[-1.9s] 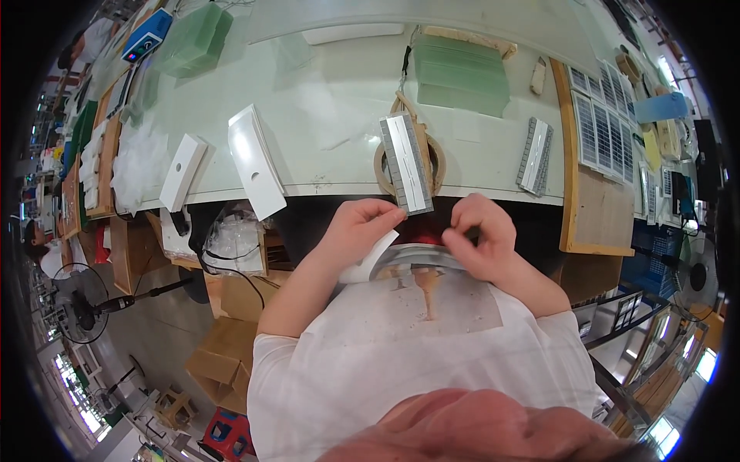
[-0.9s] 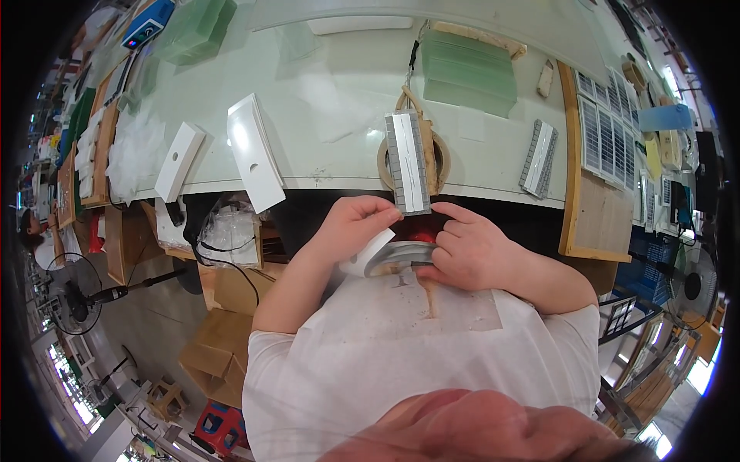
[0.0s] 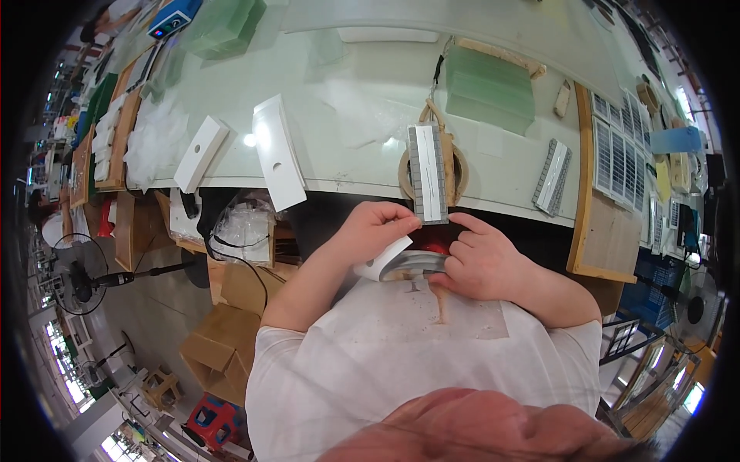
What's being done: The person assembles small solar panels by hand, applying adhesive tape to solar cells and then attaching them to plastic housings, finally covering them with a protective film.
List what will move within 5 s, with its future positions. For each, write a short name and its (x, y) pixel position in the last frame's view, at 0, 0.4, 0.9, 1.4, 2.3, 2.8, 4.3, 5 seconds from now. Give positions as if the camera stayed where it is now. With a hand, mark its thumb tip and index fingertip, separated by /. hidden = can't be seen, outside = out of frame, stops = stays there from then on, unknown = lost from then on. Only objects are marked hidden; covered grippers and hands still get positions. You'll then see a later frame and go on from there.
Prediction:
white backing sheet with hole: (385, 258) (381, 261) (379, 241) (419, 173) (427, 172) (431, 170) hidden hidden
left hand: (413, 224)/(415, 226) (412, 226)/(409, 231) (416, 308)/(392, 305) (402, 161)/(401, 168) (412, 162)/(401, 167) (416, 161)/(412, 155) (366, 174)/(370, 160) (367, 181)/(374, 169)
right hand: (441, 279)/(470, 271) (441, 282)/(470, 275) (419, 279)/(390, 273) (435, 222)/(430, 205) (444, 216)/(449, 209) (447, 220)/(454, 212) (478, 171)/(477, 170) (482, 181)/(476, 175)

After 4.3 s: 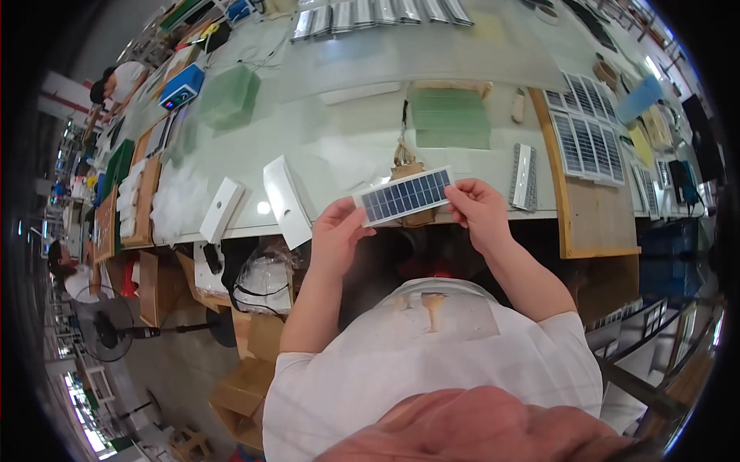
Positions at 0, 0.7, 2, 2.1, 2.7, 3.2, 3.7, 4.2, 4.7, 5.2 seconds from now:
solar cell panel: (405, 196) (405, 207) (434, 214) (454, 220) (621, 175) (609, 152) stops
clear glass plate: hidden hidden hidden hidden hidden hidden (457, 116) (463, 154) (417, 200) (420, 205)
translucent film strip: hidden hidden hidden hidden hidden hidden hidden (350, 172) (339, 186) (324, 176)
left hand: (358, 211)/(360, 200) (361, 218)/(366, 208) (378, 218)/(377, 214) (397, 222)/(396, 218) (427, 276)/(427, 272) (426, 282)/(425, 280) (368, 249)/(364, 241) (349, 193)/(347, 191) (338, 176)/(335, 175) (315, 181)/(320, 181)
right hand: (448, 190)/(450, 190) (457, 199)/(453, 196) (470, 202)/(462, 199) (491, 208)/(485, 212) (629, 192)/(626, 192) (589, 148)/(594, 137) (481, 124)/(484, 118) (474, 165)/(468, 161) (438, 218)/(442, 203) (442, 231)/(446, 213)

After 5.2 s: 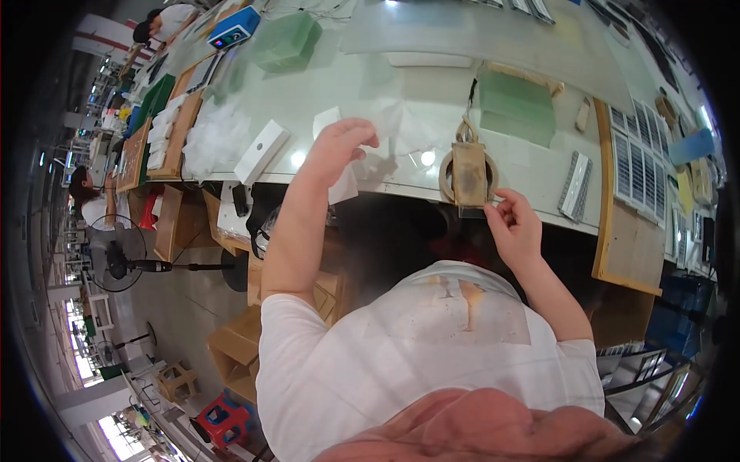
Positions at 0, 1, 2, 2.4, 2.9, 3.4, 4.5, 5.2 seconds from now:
translucent film strip: (379, 129) (324, 110) (458, 190) (471, 171) (469, 173) (470, 172) (465, 173) hidden
solar cell panel: (575, 186) (575, 186) (575, 186) (575, 186) (575, 186) (575, 186) (494, 186) (469, 174)
left hand: (369, 131)/(373, 133) (308, 114)/(316, 108) (436, 174)/(439, 171) (458, 153)/(450, 154) (457, 155)/(447, 155) (458, 153)/(445, 145) (450, 222)/(456, 213) (452, 221)/(457, 210)
right hand: (488, 212)/(496, 195) (419, 140)/(414, 123) (471, 224)/(477, 186) (481, 200)/(494, 184) (478, 202)/(488, 191) (480, 205)/(490, 191) (510, 159)/(505, 145) (473, 143)/(472, 132)

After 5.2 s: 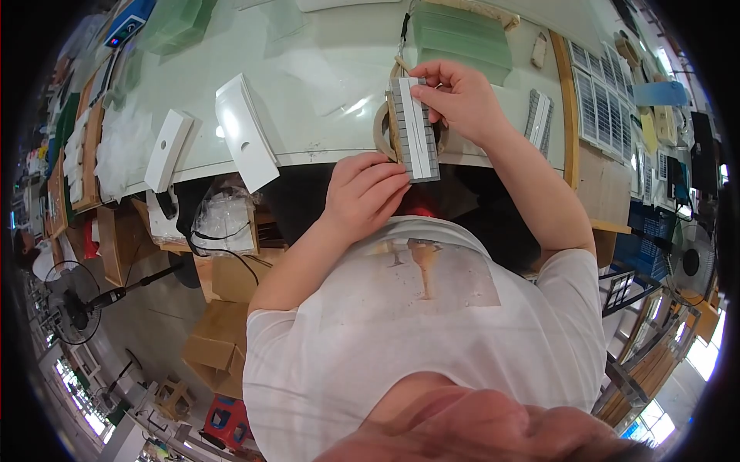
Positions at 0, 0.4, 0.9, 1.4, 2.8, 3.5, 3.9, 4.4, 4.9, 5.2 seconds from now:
white backing sheet with hole: (246, 134) (246, 134) (246, 134) (246, 134) (246, 134) (245, 134) (228, 129) (427, 122) (415, 125) (415, 126)
left hand: (400, 186)/(405, 176) (400, 187)/(408, 178) (401, 191)/(407, 179) (400, 187)/(408, 179) (398, 186)/(404, 179) (266, 189)/(251, 174) (191, 163)/(189, 153) (398, 135)/(384, 116) (400, 123)/(386, 124) (400, 123)/(384, 125)
right hand: (415, 91)/(412, 79) (414, 92)/(411, 79) (437, 87)/(430, 77) (437, 86)/(426, 81) (438, 81)/(425, 76) (480, 111)/(469, 105) (482, 126)/(473, 118) (438, 156)/(428, 148) (438, 170)/(447, 145) (433, 172)/(442, 152)

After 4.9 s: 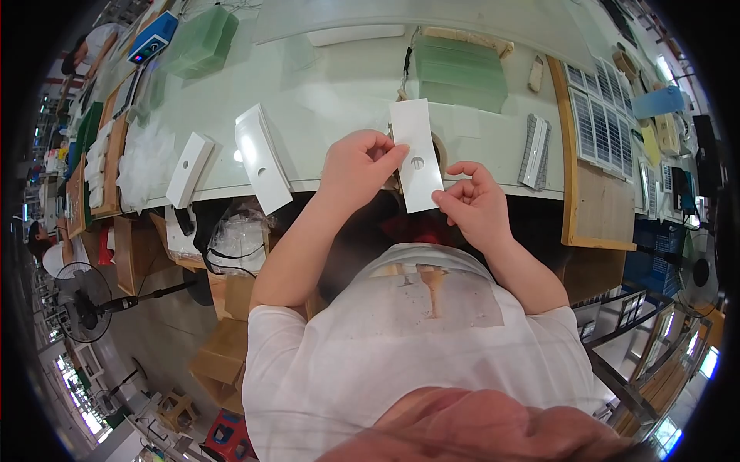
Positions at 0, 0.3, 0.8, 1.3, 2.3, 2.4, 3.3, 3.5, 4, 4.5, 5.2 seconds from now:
solar cell panel: hidden hidden hidden (433, 168) (405, 173) stops
left hand: (402, 153)/(390, 155) (402, 153)/(389, 156) (404, 150)/(396, 146) (382, 166)/(388, 147) (360, 179)/(359, 180) stops
right hand: (437, 196)/(447, 173) (433, 198)/(443, 180) (436, 203)/(438, 185) (467, 187)/(471, 172) (462, 173)/(459, 162) (461, 174)/(456, 171) (463, 165)/(461, 162) (461, 171)/(462, 154) (460, 171)/(458, 162) (459, 175)/(456, 168) (458, 170)/(457, 170)

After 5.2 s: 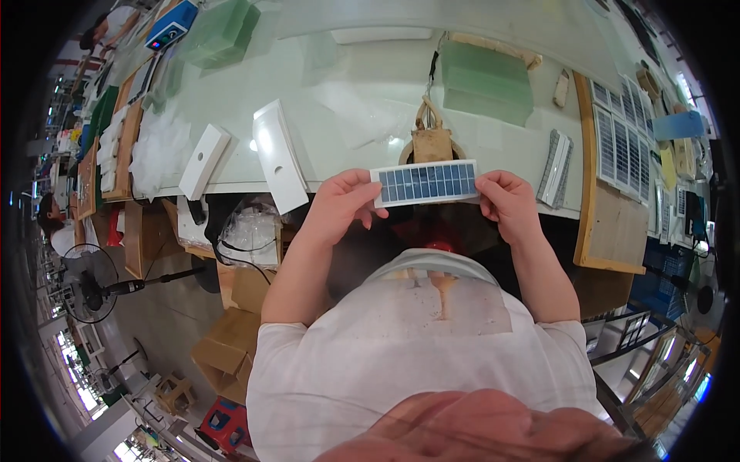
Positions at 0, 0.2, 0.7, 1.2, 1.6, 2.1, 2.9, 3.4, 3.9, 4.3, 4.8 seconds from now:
solar cell panel: (425, 182) (426, 183) (420, 193) (661, 196) (647, 172) stops
clear glass plate: hidden hidden hidden hidden hidden hidden (489, 87) (440, 175) (435, 177) (433, 160) (433, 160)
translucent film strip: hidden hidden hidden hidden hidden hidden (371, 119) (372, 122) (296, 101) (411, 195) (439, 175)
left hand: (376, 185)/(380, 186) (377, 183)/(380, 185) (376, 188)/(374, 186) (464, 244)/(473, 231) (432, 234)/(439, 218) (413, 223)/(417, 208) (354, 132)/(351, 124) (347, 126)/(343, 126) (290, 115)/(298, 111) (384, 181)/(401, 180) (420, 136)/(412, 139)
right hand: (478, 183)/(477, 184) (479, 182)/(483, 168) (478, 200)/(474, 184) (660, 219)/(660, 219) (644, 201)/(649, 201) (540, 145)/(553, 120) (531, 92)/(525, 86) (460, 207)/(467, 192) (471, 212)/(475, 199) (428, 238)/(426, 183) (457, 200)/(461, 171)

